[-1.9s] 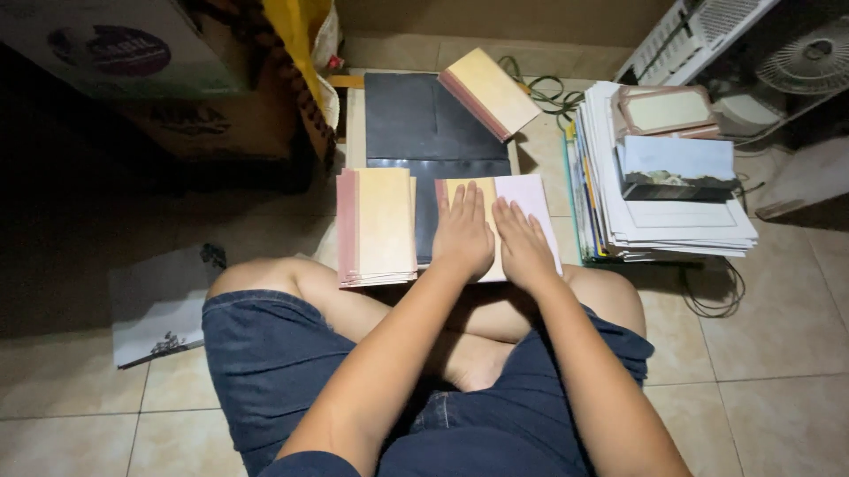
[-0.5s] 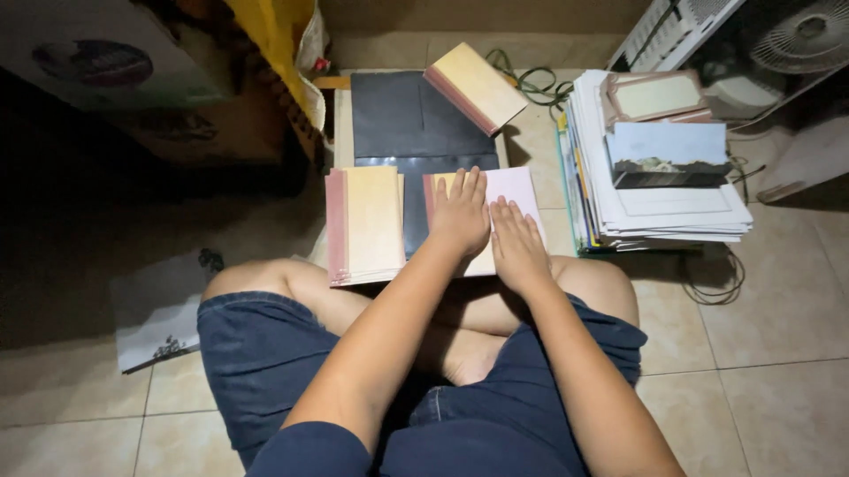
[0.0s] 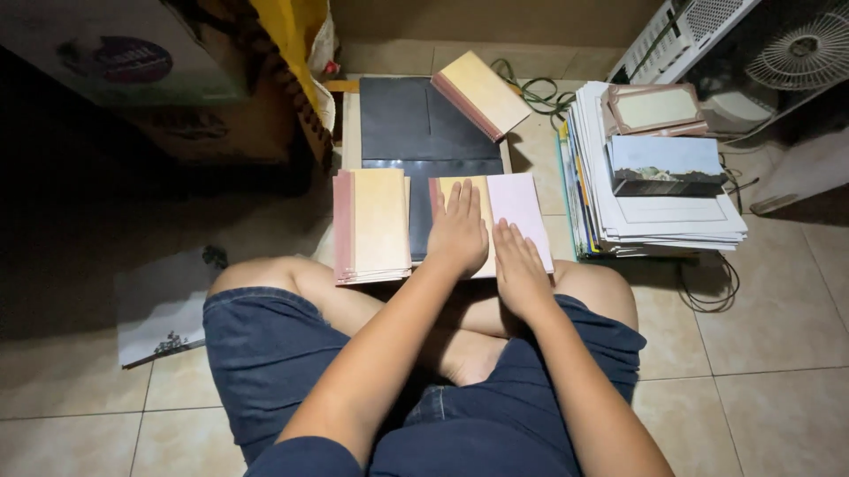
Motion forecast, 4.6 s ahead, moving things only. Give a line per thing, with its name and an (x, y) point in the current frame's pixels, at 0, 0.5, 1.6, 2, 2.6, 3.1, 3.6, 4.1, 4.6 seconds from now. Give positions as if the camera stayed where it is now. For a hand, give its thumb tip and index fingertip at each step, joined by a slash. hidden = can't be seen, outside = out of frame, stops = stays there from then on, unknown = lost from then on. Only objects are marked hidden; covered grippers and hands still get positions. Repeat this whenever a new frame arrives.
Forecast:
right hand: (499, 256)/(495, 225) (493, 216)/(486, 190) (500, 241)/(495, 213) (499, 240)/(493, 213) (505, 256)/(491, 226) (497, 231)/(489, 201) (497, 247)/(491, 217) (499, 243)/(491, 214) (492, 214)/(484, 187)

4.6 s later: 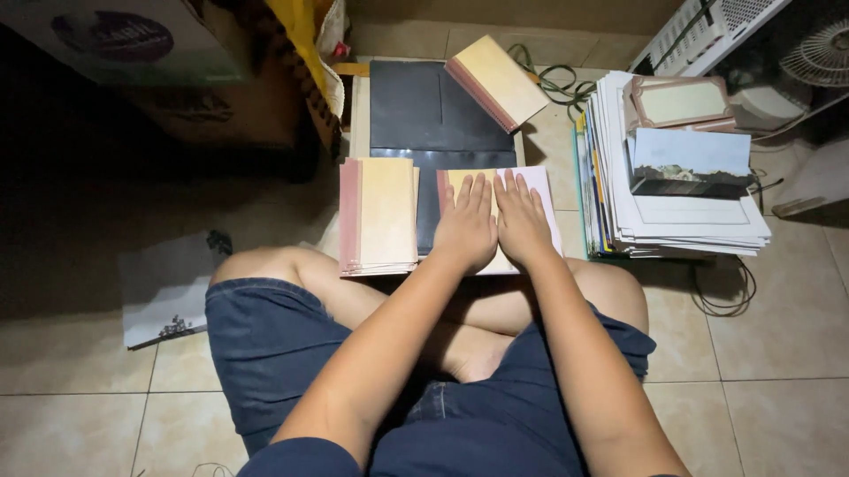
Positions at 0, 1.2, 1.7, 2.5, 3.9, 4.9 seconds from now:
right hand: (504, 207)/(496, 179) (508, 227)/(503, 195) (508, 198)/(500, 173) (509, 253)/(506, 219) (516, 255)/(508, 223) (511, 221)/(505, 194)

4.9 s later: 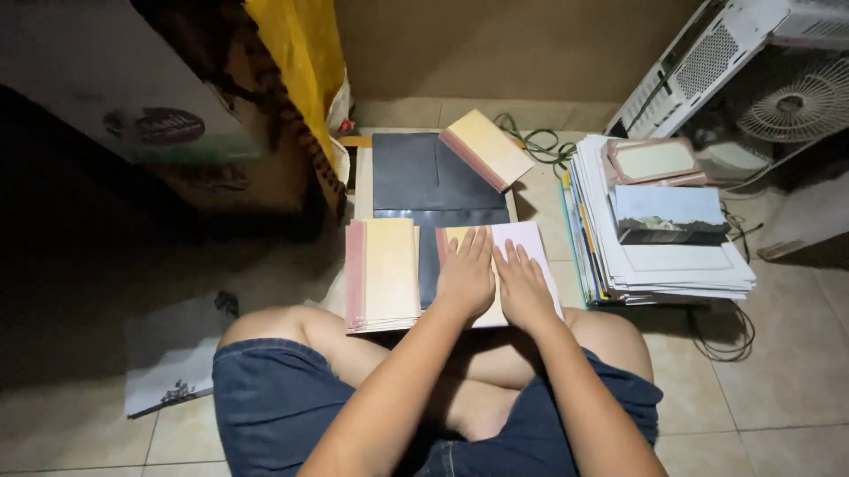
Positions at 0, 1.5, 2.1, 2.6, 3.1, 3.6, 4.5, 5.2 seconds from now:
yellow card with maroon border: (467, 276) (464, 274) (463, 276) (467, 281) (395, 251) (380, 272) stops
left hand: (488, 267)/(487, 238) (494, 273)/(494, 246) (494, 274)/(489, 244) (498, 314)/(501, 282) (407, 309)/(431, 264) (454, 310)/(458, 277) (511, 266)/(496, 246) (507, 264)/(494, 239)
right hand: (504, 275)/(496, 249) (506, 278)/(500, 252) (500, 249)/(491, 227) (511, 294)/(504, 269) (511, 296)/(508, 271) (519, 295)/(516, 276) (537, 292)/(542, 268) (524, 312)/(532, 278)

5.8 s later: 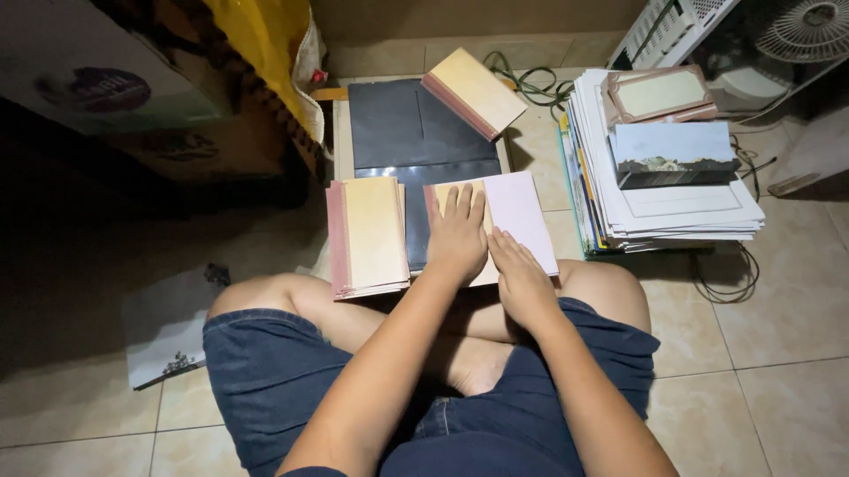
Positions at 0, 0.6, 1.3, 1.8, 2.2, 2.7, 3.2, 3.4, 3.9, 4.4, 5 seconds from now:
right hand: (507, 270)/(489, 236) (504, 256)/(492, 226) (496, 234)/(491, 206) (495, 254)/(488, 226) (500, 279)/(486, 247) (499, 263)/(481, 233) (492, 232)/(481, 203) (503, 263)/(491, 233) (495, 249)/(485, 220) (493, 225)/(486, 196) (490, 216)/(480, 190)

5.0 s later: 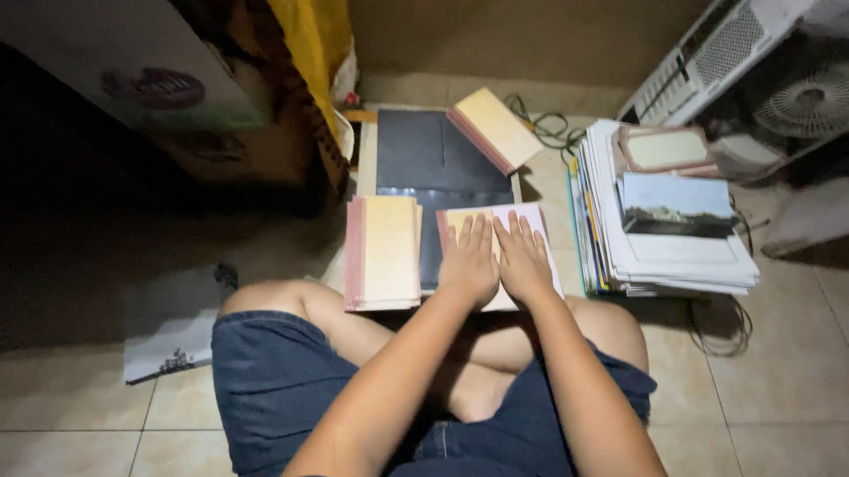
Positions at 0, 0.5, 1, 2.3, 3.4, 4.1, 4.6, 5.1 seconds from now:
yellow card with maroon border: (468, 257) (469, 261) (465, 261) (383, 252) stops
stack of pale pink sheets: (499, 256) (499, 256) (499, 256) (497, 261) (517, 262) (521, 260) (502, 260) (496, 260)
left hand: (491, 256)/(487, 225) (493, 259)/(488, 228) (491, 243)/(489, 216) (444, 299)/(448, 264) (473, 271)/(465, 254) (475, 274)/(476, 260) (505, 259)/(509, 238) (506, 269)/(501, 240)
right hand: (505, 246)/(497, 220) (510, 273)/(498, 247) (512, 293)/(504, 263) (553, 257)/(555, 255) (544, 286)/(542, 274) (543, 295)/(544, 281) (539, 268)/(542, 258) (543, 263)/(553, 242)

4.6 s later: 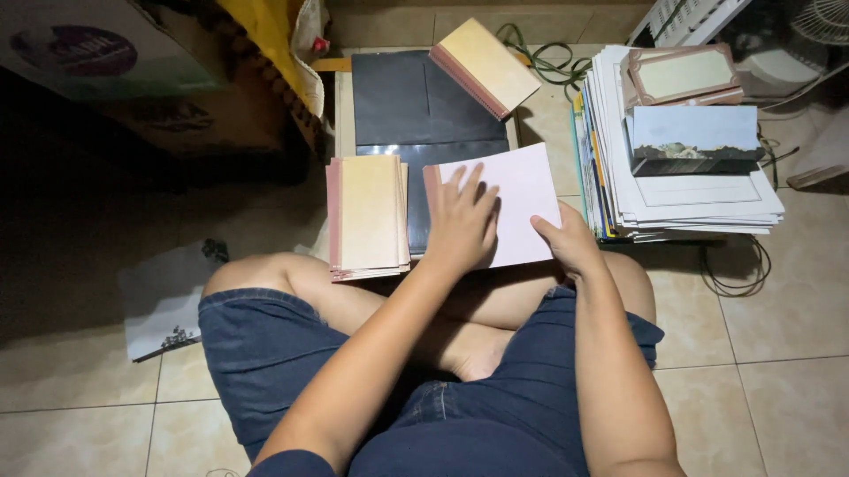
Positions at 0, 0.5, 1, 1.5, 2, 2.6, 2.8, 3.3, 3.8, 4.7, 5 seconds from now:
yellow card with maroon border: (492, 208) (491, 209) (456, 216) stops
left hand: (491, 211)/(496, 188) (495, 221)/(489, 190) (473, 204)/(453, 157) (474, 212)/(476, 181) (475, 211)/(474, 179) (481, 207)/(480, 176) (480, 210)/(477, 178) (477, 210)/(471, 176) (477, 204)/(477, 172) (476, 208)/(472, 176) (473, 211)/(471, 177)
right hand: (532, 218)/(536, 207) (532, 213)/(545, 189) (496, 241)/(484, 216) (492, 220)/(488, 190) (495, 230)/(485, 199) (499, 238)/(492, 204) (496, 221)/(489, 188) (490, 192)/(482, 162) (495, 231)/(488, 198) (501, 237)/(483, 205) (490, 192)/(473, 162)

